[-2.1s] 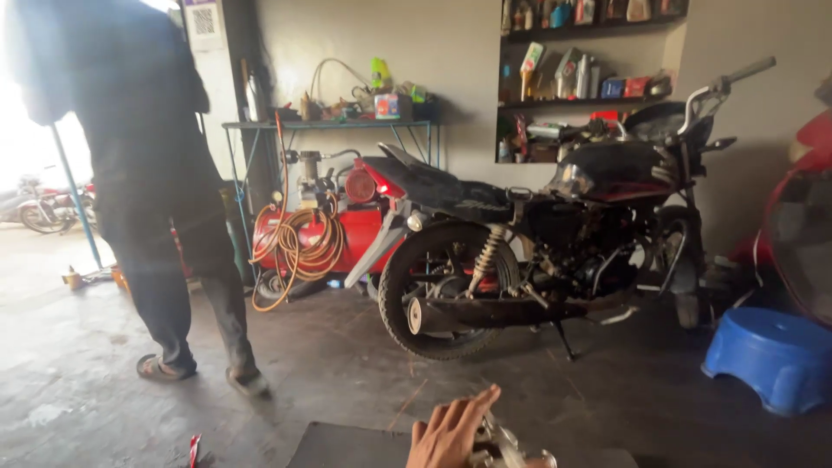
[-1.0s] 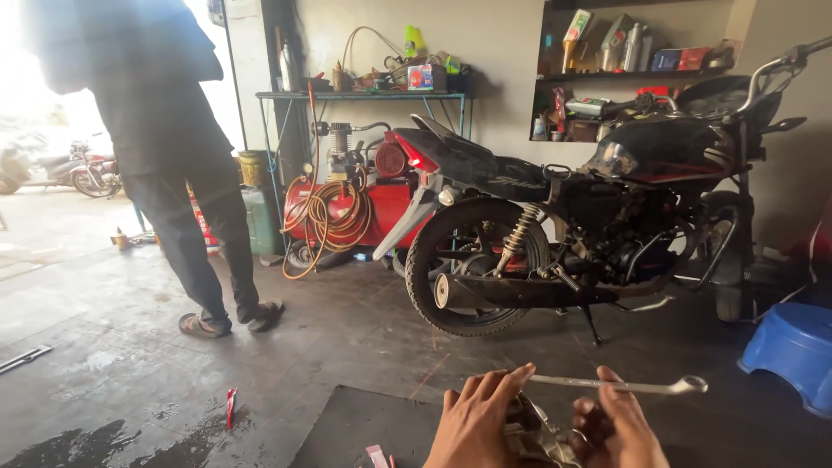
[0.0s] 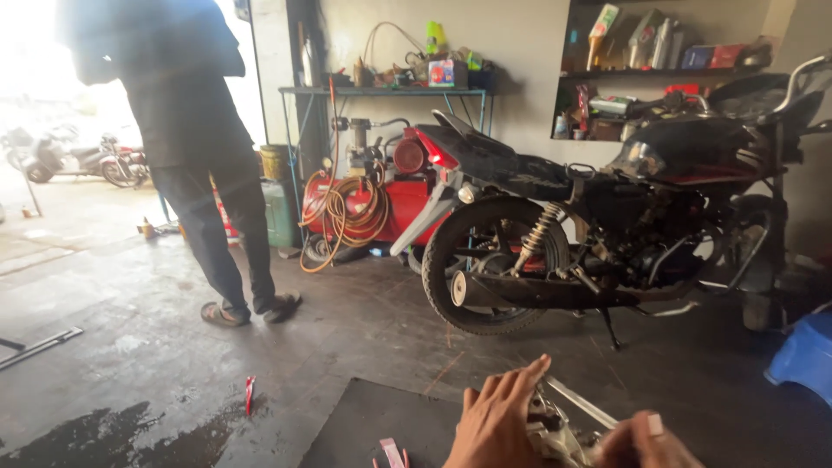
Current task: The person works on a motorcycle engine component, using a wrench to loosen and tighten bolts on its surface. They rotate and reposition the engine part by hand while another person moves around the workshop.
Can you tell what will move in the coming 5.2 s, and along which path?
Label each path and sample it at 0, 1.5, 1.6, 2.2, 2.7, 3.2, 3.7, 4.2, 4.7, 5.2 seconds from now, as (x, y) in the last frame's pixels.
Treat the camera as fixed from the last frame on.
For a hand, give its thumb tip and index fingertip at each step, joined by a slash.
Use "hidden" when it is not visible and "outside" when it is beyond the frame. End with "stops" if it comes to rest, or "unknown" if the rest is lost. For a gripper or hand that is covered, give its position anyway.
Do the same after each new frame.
silver ring wrench: hidden (576, 435) (609, 405) (593, 427) (617, 369) (616, 384) (573, 424) (594, 347) (613, 371) (596, 406)
left hand: (541, 450)/(533, 357) (549, 457)/(530, 347) outside/(530, 347) outside/(535, 351) outside/(525, 346) outside/(518, 352) outside/(516, 347) outside/(512, 353) (559, 464)/(517, 356) outside/(518, 357)

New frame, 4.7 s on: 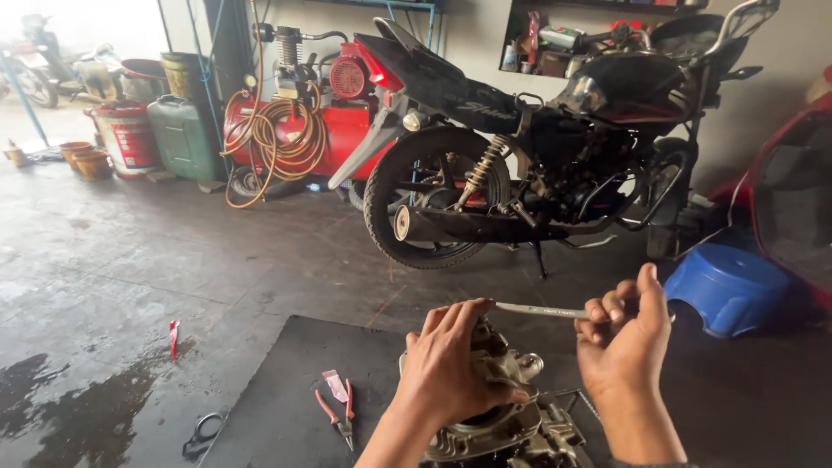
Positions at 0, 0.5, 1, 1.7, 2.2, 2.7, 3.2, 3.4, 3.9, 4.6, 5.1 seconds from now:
silver ring wrench: (580, 313) (568, 350) (572, 346) (572, 319) (576, 320) (579, 328) (577, 363) (573, 364) (569, 375) (559, 354) (560, 378)
left hand: (524, 404)/(486, 301) (519, 408)/(486, 302) (521, 408)/(489, 302) (524, 401)/(488, 304) (502, 406)/(492, 323) (487, 402)/(461, 308) (453, 369)/(458, 350) (461, 376)/(457, 348) (486, 417)/(473, 346) (476, 413)/(460, 350) (478, 405)/(461, 351)
right hand: (658, 263)/(630, 293) (623, 325)/(594, 365) (646, 322)/(612, 345) (632, 278)/(617, 307) (612, 279)/(617, 300) (578, 315)/(554, 323) (582, 349)/(553, 346) (567, 356)/(540, 350) (568, 360)/(544, 360) (604, 310)/(605, 341) (632, 336)/(603, 376)

